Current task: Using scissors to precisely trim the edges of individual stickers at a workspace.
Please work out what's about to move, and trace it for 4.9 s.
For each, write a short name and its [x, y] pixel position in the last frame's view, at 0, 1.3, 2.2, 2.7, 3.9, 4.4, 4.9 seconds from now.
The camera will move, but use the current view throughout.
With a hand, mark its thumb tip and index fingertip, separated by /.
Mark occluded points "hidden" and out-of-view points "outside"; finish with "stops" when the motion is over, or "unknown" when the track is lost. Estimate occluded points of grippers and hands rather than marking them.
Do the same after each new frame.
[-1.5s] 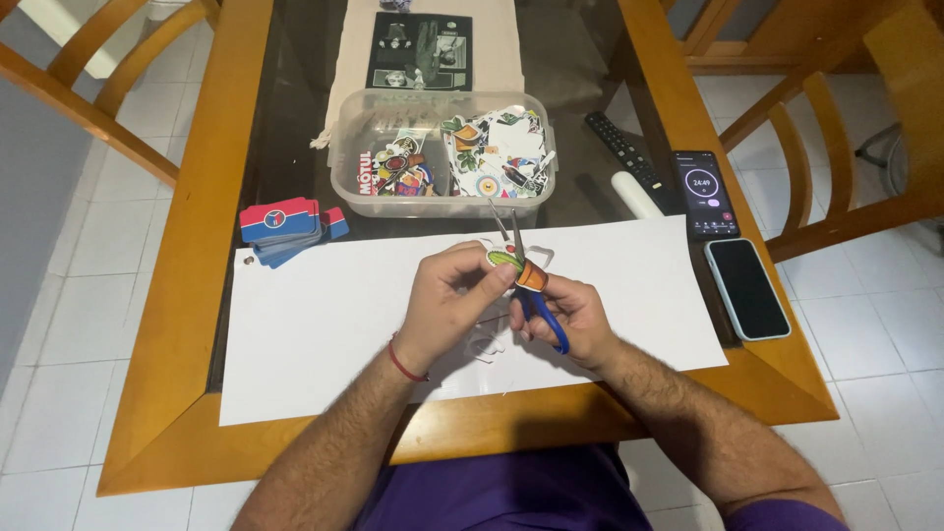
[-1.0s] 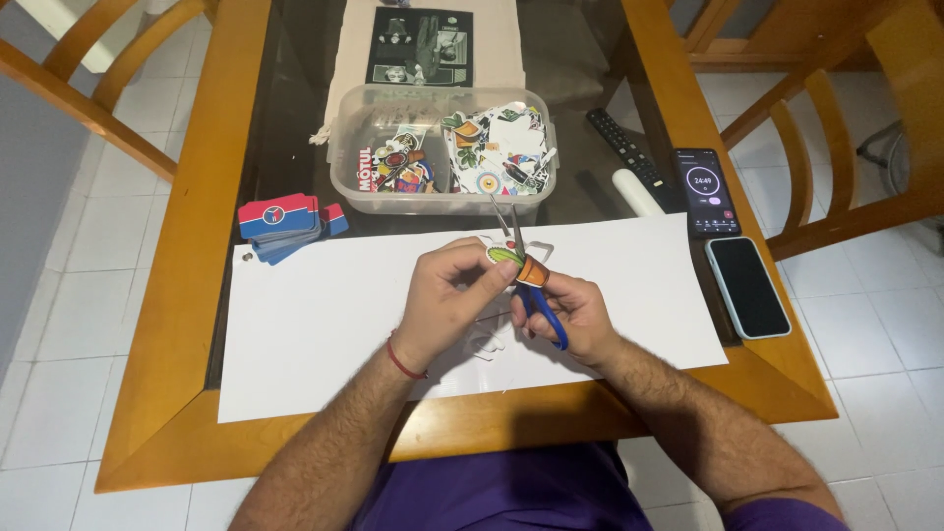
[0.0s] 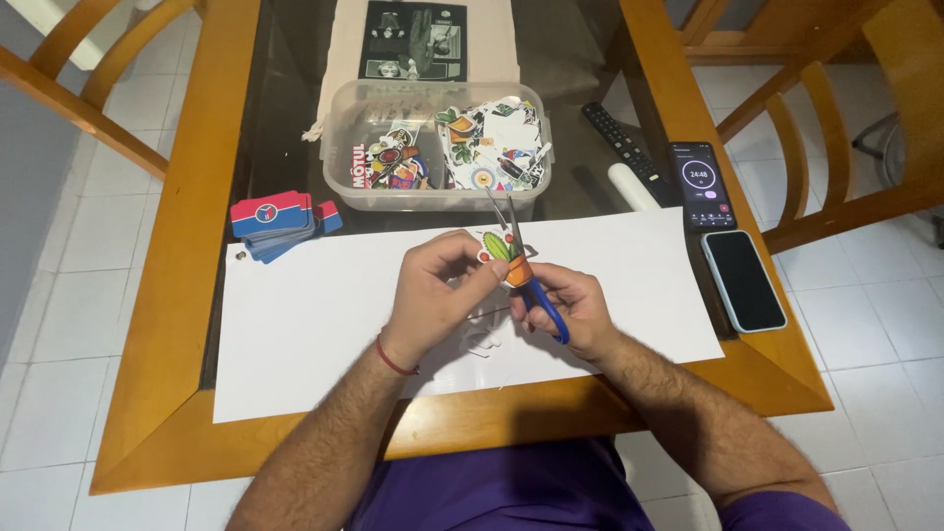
blue-handled scissors: [527, 273] [529, 269] [521, 271] [517, 272] [506, 278] stops
potted cactus sticker: [506, 258] [501, 246] [485, 231] [484, 226] [484, 227] [484, 227] [491, 234]
left hand: [505, 261]/[494, 272] [508, 258]/[500, 267] [471, 233]/[472, 237] [457, 227]/[457, 216] [457, 227]/[455, 210] [458, 227]/[455, 219] [467, 236]/[469, 239]
right hand: [527, 315]/[507, 272] [530, 312]/[512, 268] [524, 316]/[507, 279] [521, 315]/[506, 278] [512, 321]/[497, 284] stops

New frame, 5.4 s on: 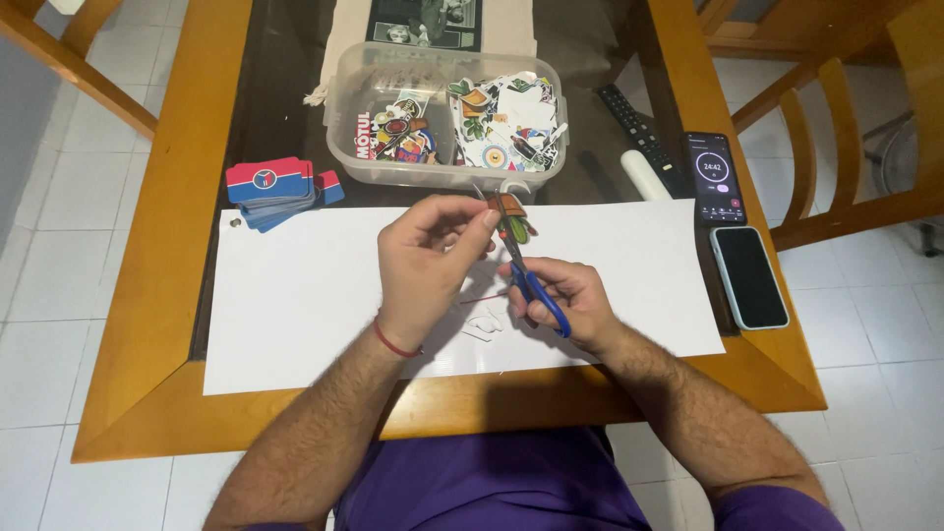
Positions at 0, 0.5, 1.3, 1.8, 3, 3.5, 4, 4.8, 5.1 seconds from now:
left hand: [493, 219]/[486, 211] [489, 220]/[497, 199] [488, 224]/[499, 197] [490, 217]/[489, 208] [488, 226]/[485, 228] [485, 225]/[483, 215] [494, 218]/[489, 215] [497, 222]/[491, 215] [509, 228]/[503, 214]

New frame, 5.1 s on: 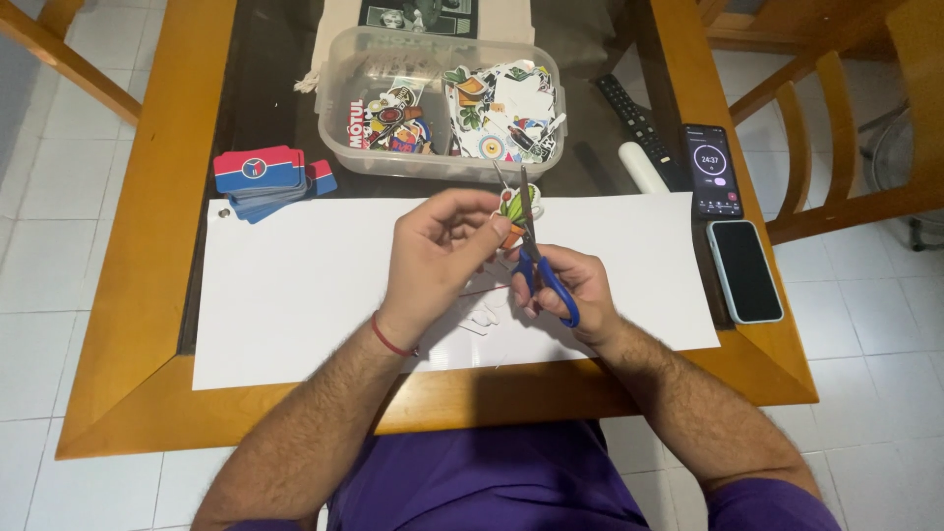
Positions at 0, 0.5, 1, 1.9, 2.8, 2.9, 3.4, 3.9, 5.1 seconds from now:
left hand: [509, 220]/[503, 206] [503, 219]/[498, 221] [505, 219]/[500, 224] [505, 217]/[501, 218] [504, 222]/[505, 224] [503, 220]/[504, 223] [497, 220]/[499, 221] [500, 224]/[502, 228] [520, 235]/[511, 239]
right hand: [538, 296]/[507, 258] [533, 300]/[507, 256] [550, 298]/[508, 264] [524, 288]/[508, 272] [533, 288]/[513, 280] [532, 287]/[515, 281] [525, 288]/[518, 285] [534, 290]/[512, 259] [540, 285]/[522, 236]

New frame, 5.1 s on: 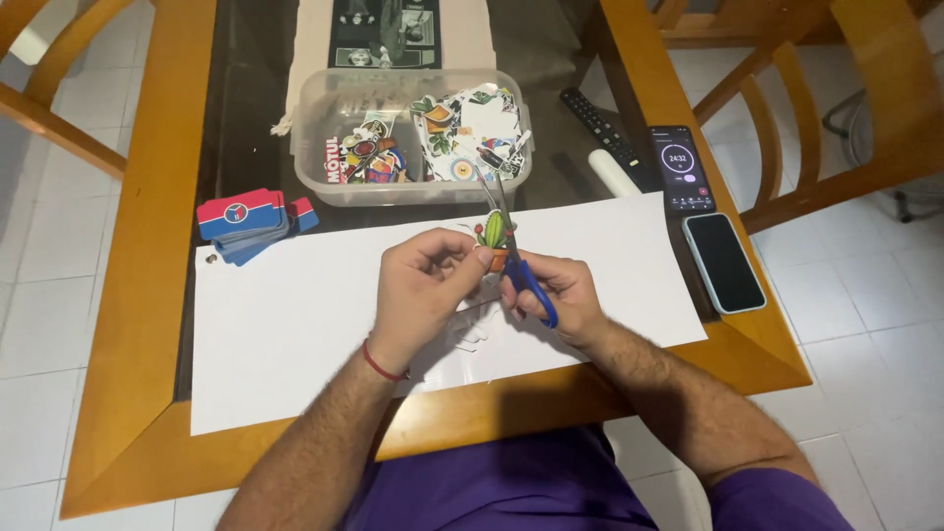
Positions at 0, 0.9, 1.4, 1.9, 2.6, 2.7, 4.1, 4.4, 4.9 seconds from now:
blue-handled scissors: [513, 257] [510, 253] [511, 252] [516, 251] [508, 255] [507, 255] [495, 264] stops
potted cactus sticker: [493, 240] [480, 234] [467, 222] [474, 226] [461, 219] [460, 218] [453, 219] stops
left hand: [489, 253]/[482, 256] [472, 241]/[470, 242] [471, 238]/[463, 221] [469, 237]/[478, 243] [449, 221]/[457, 232] [445, 219]/[454, 232] [461, 232]/[465, 244] [458, 234]/[461, 246] [455, 230]/[455, 243]
right hand: [516, 297]/[496, 252] [512, 294]/[494, 254] [508, 294]/[494, 254] [519, 297]/[493, 254] [510, 297]/[491, 260] [510, 297]/[491, 261] [498, 308]/[479, 267] stops

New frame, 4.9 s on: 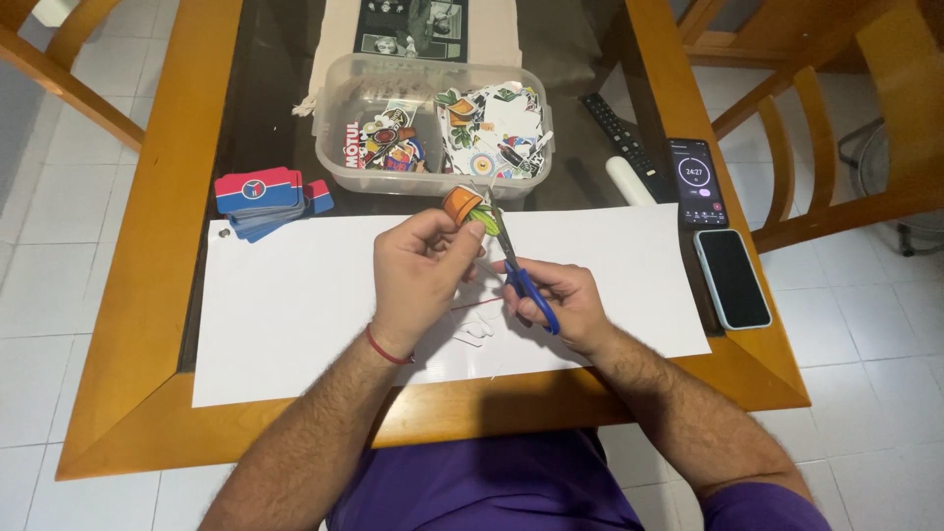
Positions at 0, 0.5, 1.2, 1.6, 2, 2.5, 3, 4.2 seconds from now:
potted cactus sticker: [472, 211] [470, 209] [474, 215] [479, 222] [475, 223] [483, 229] [485, 234] [495, 243]
left hand: [479, 226]/[478, 238] [476, 226]/[471, 238] [476, 232]/[471, 243] [486, 236]/[474, 250] [480, 240]/[466, 254] [487, 249]/[476, 259] [488, 252]/[482, 261] [485, 226]/[481, 233]
right hand: [517, 304]/[500, 267] [520, 304]/[504, 269] [521, 307]/[499, 270] [527, 306]/[499, 269] [524, 307]/[499, 271] [530, 308]/[498, 276] [535, 309]/[502, 278] [547, 313]/[501, 293]

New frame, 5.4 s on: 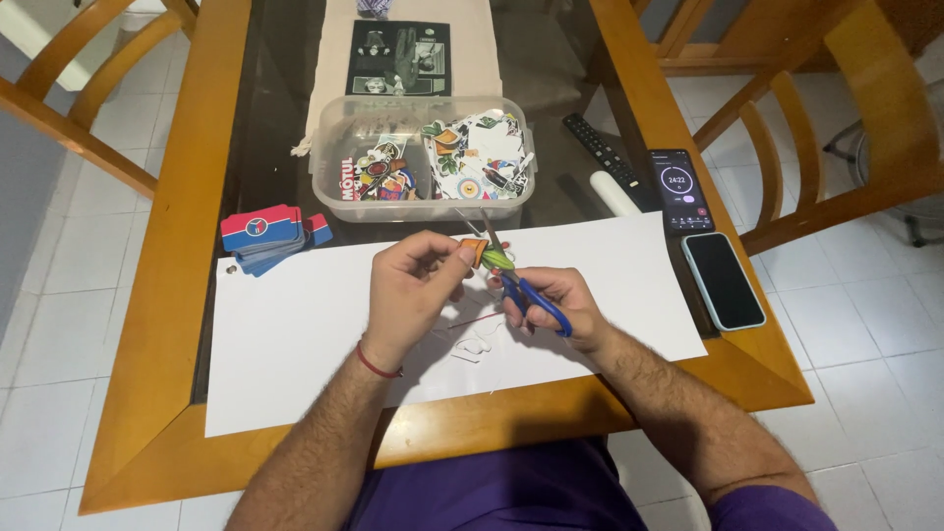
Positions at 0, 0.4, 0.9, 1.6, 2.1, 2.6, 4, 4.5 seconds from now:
left hand: [471, 251]/[468, 259] [489, 264]/[487, 277] [501, 274]/[483, 251] [480, 257]/[477, 260] [478, 257]/[480, 258] [476, 256]/[479, 257] [472, 257]/[476, 253] [457, 249]/[460, 249]
right hand: [527, 312]/[492, 288] [527, 311]/[501, 299] [526, 311]/[496, 287] [526, 309]/[503, 313] [518, 307]/[506, 316] [514, 311]/[499, 313] [506, 311]/[488, 298] [521, 313]/[485, 303]

